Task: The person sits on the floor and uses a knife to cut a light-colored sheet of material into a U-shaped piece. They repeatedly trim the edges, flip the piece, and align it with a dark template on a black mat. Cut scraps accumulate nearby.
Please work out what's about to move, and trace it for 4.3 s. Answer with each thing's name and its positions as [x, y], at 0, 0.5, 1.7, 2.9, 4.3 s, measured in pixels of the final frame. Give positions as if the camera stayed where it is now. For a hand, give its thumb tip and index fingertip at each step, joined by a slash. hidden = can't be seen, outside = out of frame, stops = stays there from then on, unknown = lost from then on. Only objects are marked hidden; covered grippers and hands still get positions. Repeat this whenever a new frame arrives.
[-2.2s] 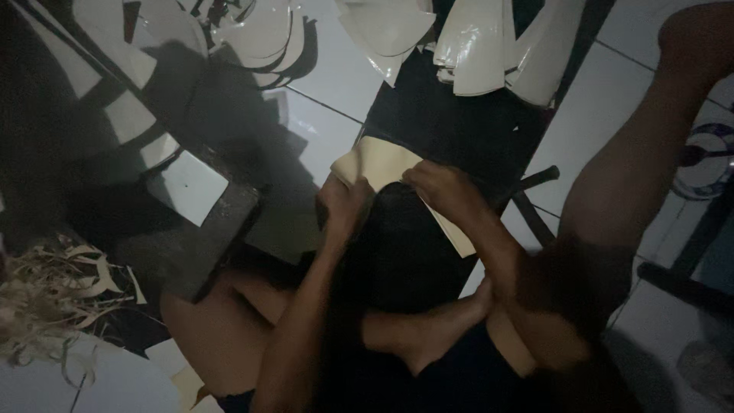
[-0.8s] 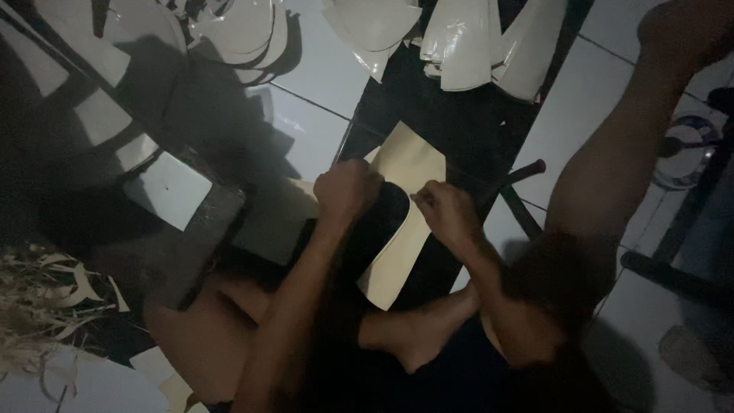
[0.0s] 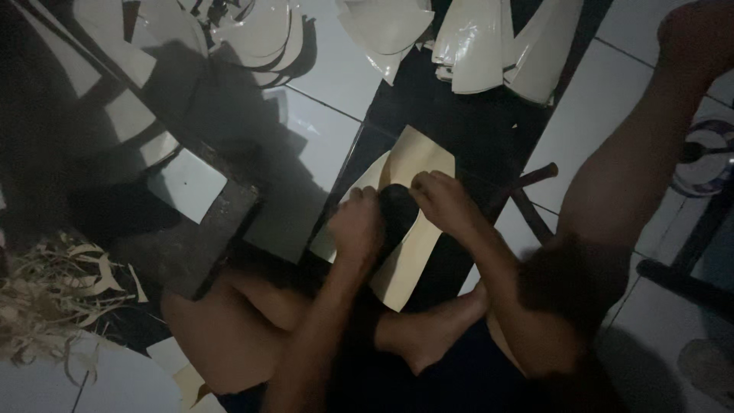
cream U-shaped sheet piece: [415, 161] [408, 155] [445, 224] [431, 209] [430, 189]
left hand: [373, 203]/[369, 200] [378, 191]/[362, 194] [389, 172]/[390, 171] [330, 170]/[322, 160] [357, 183]/[345, 156]
right hand: [412, 192]/[415, 187] [410, 183]/[408, 176] [431, 191]/[433, 188] [388, 174]/[379, 169] [360, 187]/[353, 181]

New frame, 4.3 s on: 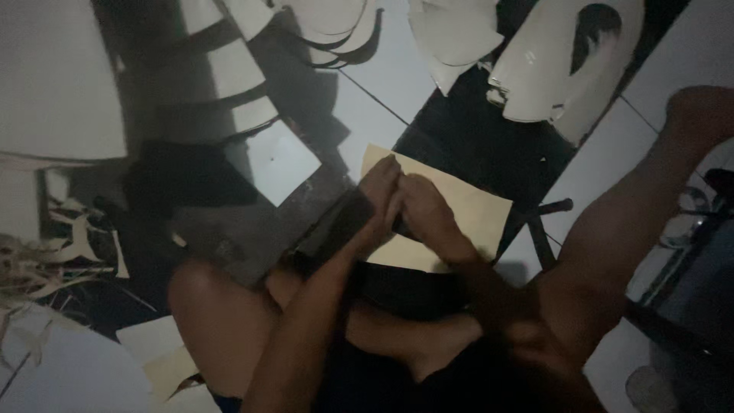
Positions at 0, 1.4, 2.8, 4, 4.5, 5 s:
cream U-shaped sheet piece: [473, 218] [485, 233] [436, 140] [442, 152] [442, 157] [444, 160]
dark metal hammer: [538, 232] [546, 247] [446, 251] [455, 249] [450, 238] [448, 235]
left hand: [397, 196]/[390, 167] [410, 185]/[403, 168] [406, 267]/[414, 252] [412, 270]/[414, 268] [410, 267]/[413, 259] [418, 257]/[416, 250]
right hand: [400, 201]/[395, 194] [565, 287]/[578, 250] [436, 245]/[436, 231] [432, 246]/[436, 246] [432, 250]/[437, 248] [439, 256]/[444, 253]

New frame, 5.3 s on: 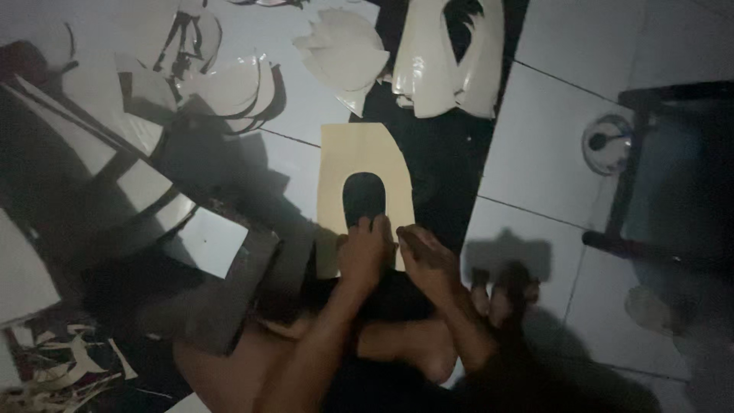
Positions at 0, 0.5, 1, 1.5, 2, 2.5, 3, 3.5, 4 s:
cream U-shaped sheet piece: [364, 159] [358, 155] [361, 153] [380, 156] [419, 197] [390, 176] [409, 193] [399, 239] [415, 235]
dark metal hammer: [421, 240] [406, 170] [409, 151] [436, 250] [436, 231] [414, 188] [441, 235] [440, 235] [432, 186]
left hand: [391, 245]/[380, 221] [391, 238]/[377, 210] [413, 243]/[387, 199] [404, 240]/[391, 207] [385, 223]/[375, 214] [391, 216]/[386, 203] [398, 223]/[387, 198] [377, 234]/[374, 217] [400, 233]/[412, 209]
right hand: [401, 240]/[400, 229] [387, 176]/[385, 163] [394, 158]/[392, 148] [418, 248]/[416, 237] [421, 227]/[421, 219] [397, 190]/[395, 179] [420, 236]/[423, 225] [420, 230]/[421, 223] [409, 180]/[409, 168]

